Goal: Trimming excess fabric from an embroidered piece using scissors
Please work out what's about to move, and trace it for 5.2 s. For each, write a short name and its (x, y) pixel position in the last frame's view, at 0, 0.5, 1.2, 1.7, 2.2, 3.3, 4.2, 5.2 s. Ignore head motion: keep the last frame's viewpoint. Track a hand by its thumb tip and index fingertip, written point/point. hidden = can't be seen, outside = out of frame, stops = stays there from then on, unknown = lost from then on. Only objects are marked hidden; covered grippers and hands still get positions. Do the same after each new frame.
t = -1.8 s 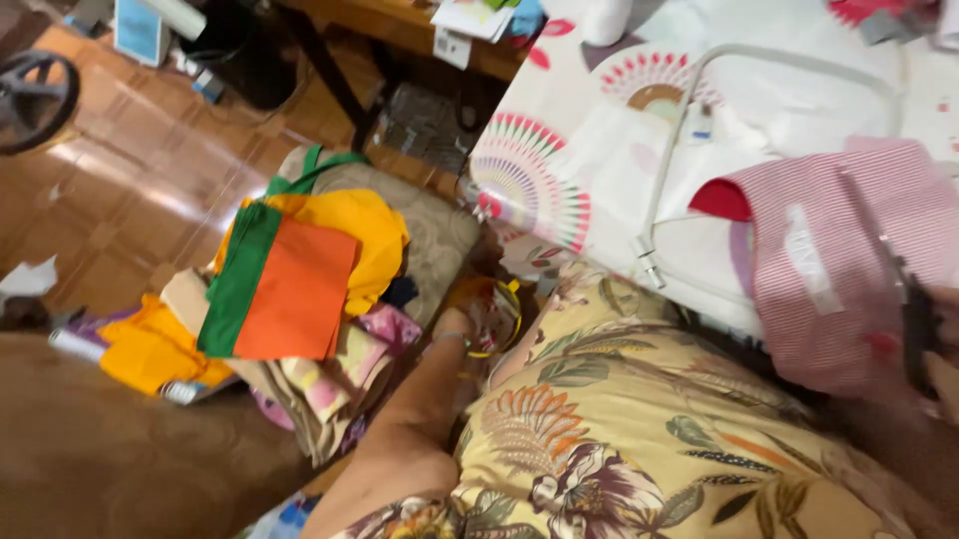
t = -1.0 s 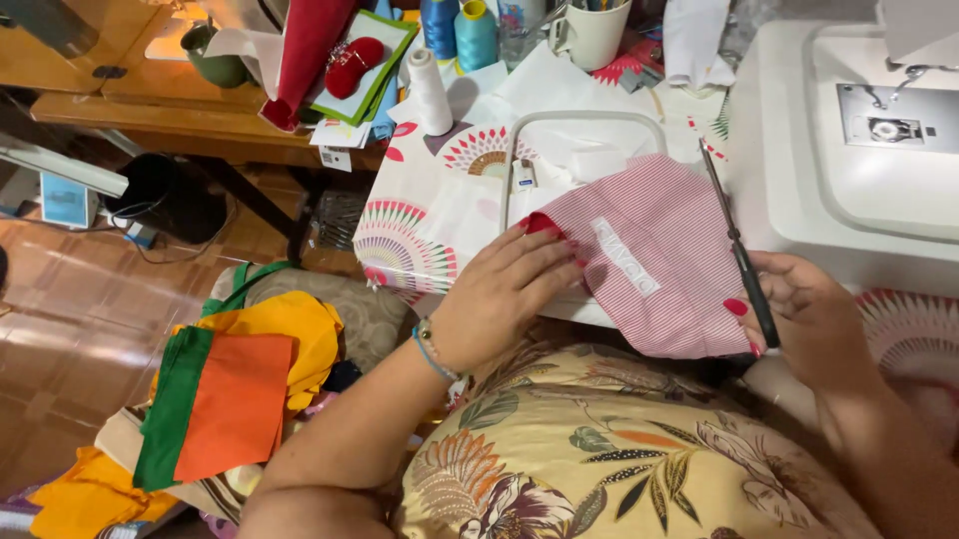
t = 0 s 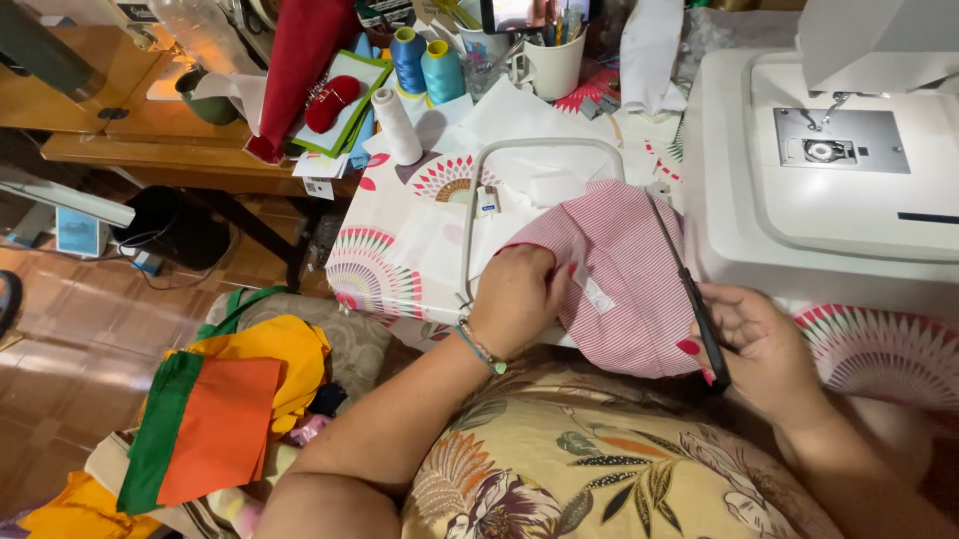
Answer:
red-and-white striped embroidered fabric: (614, 279) (574, 301) (588, 365) (588, 374) (587, 376) (592, 374) (560, 311) (566, 339)
black-handled scissors: (688, 281) (725, 307) (676, 340) (665, 343) (669, 345) (660, 336) (666, 294) (566, 171)
left hand: (574, 270)/(545, 279) (524, 270)/(528, 289) (554, 303)/(561, 321) (550, 315)/(556, 332) (549, 316)/(556, 338) (559, 317)/(585, 322) (495, 272)/(526, 252) (532, 359)/(559, 354)
right hand: (686, 350)/(696, 289) (721, 392)/(739, 314) (724, 404)/(703, 330) (718, 406)/(691, 337) (705, 414)/(692, 345) (687, 398)/(682, 332) (654, 369)/(653, 299) (583, 252)/(574, 185)

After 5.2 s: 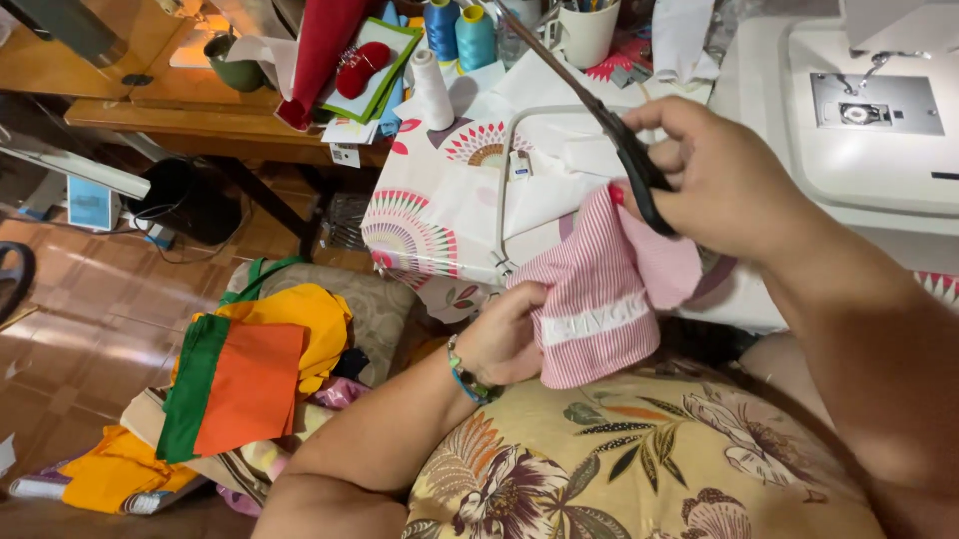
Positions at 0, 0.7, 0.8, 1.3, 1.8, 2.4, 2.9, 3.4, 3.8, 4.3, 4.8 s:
red-and-white striped embroidered fabric: (602, 292) (564, 272) (561, 268) (564, 263) stops
black-handled scissors: (611, 126) (662, 183) (667, 238) (659, 276) (658, 277) (660, 274) (656, 279) stops
left hand: (566, 314)/(592, 310) (557, 289)/(572, 257) (554, 289)/(568, 255) (564, 289)/(578, 257) (576, 284)/(589, 262) (574, 279)/(584, 252) (582, 280)/(594, 261) stops
right hand: (626, 205)/(618, 141) (685, 262)/(690, 185) (688, 309)/(689, 234) (675, 343)/(686, 273) (676, 342)/(683, 270) (687, 343)/(689, 270) (683, 347)/(684, 275) (683, 349)/(681, 278) (677, 348)/(678, 281) stops

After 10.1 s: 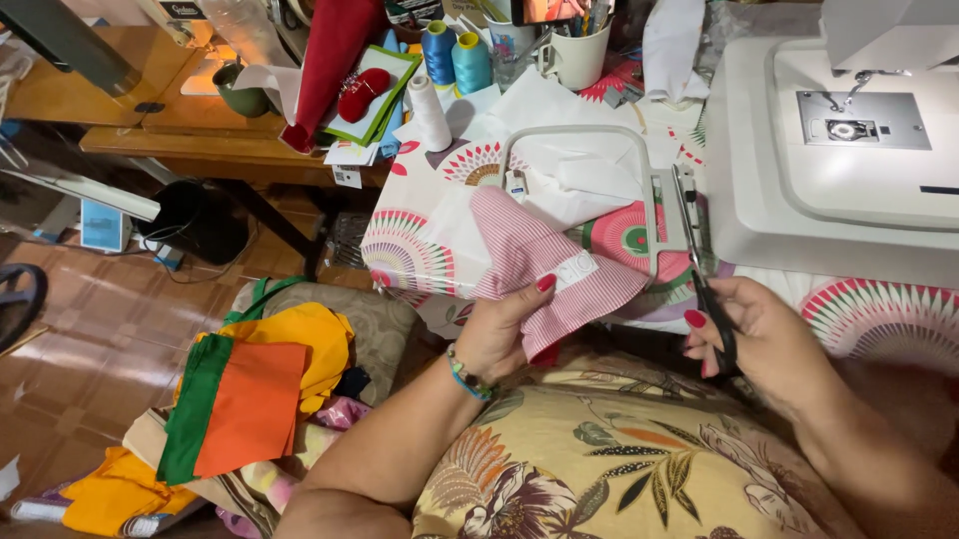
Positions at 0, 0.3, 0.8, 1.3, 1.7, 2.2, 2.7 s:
red-and-white striped embroidered fabric: (551, 275) (430, 263) (396, 227) (550, 146) (559, 163) (547, 170) (547, 170)
black-handled scissors: (698, 275) (776, 299) (861, 308) (853, 286) stops
left hand: (547, 284)/(553, 255) (439, 281)/(433, 246) (415, 235)/(407, 210) (540, 151)/(530, 118) (563, 201)/(563, 168) (637, 257)/(628, 251) (444, 374)/(443, 371)
right hand: (695, 329)/(697, 292) (800, 359)/(790, 311) (908, 362)/(884, 306) (706, 320)/(696, 302) (682, 307)/(671, 299) (689, 310)/(677, 301) (687, 312)/(677, 308)

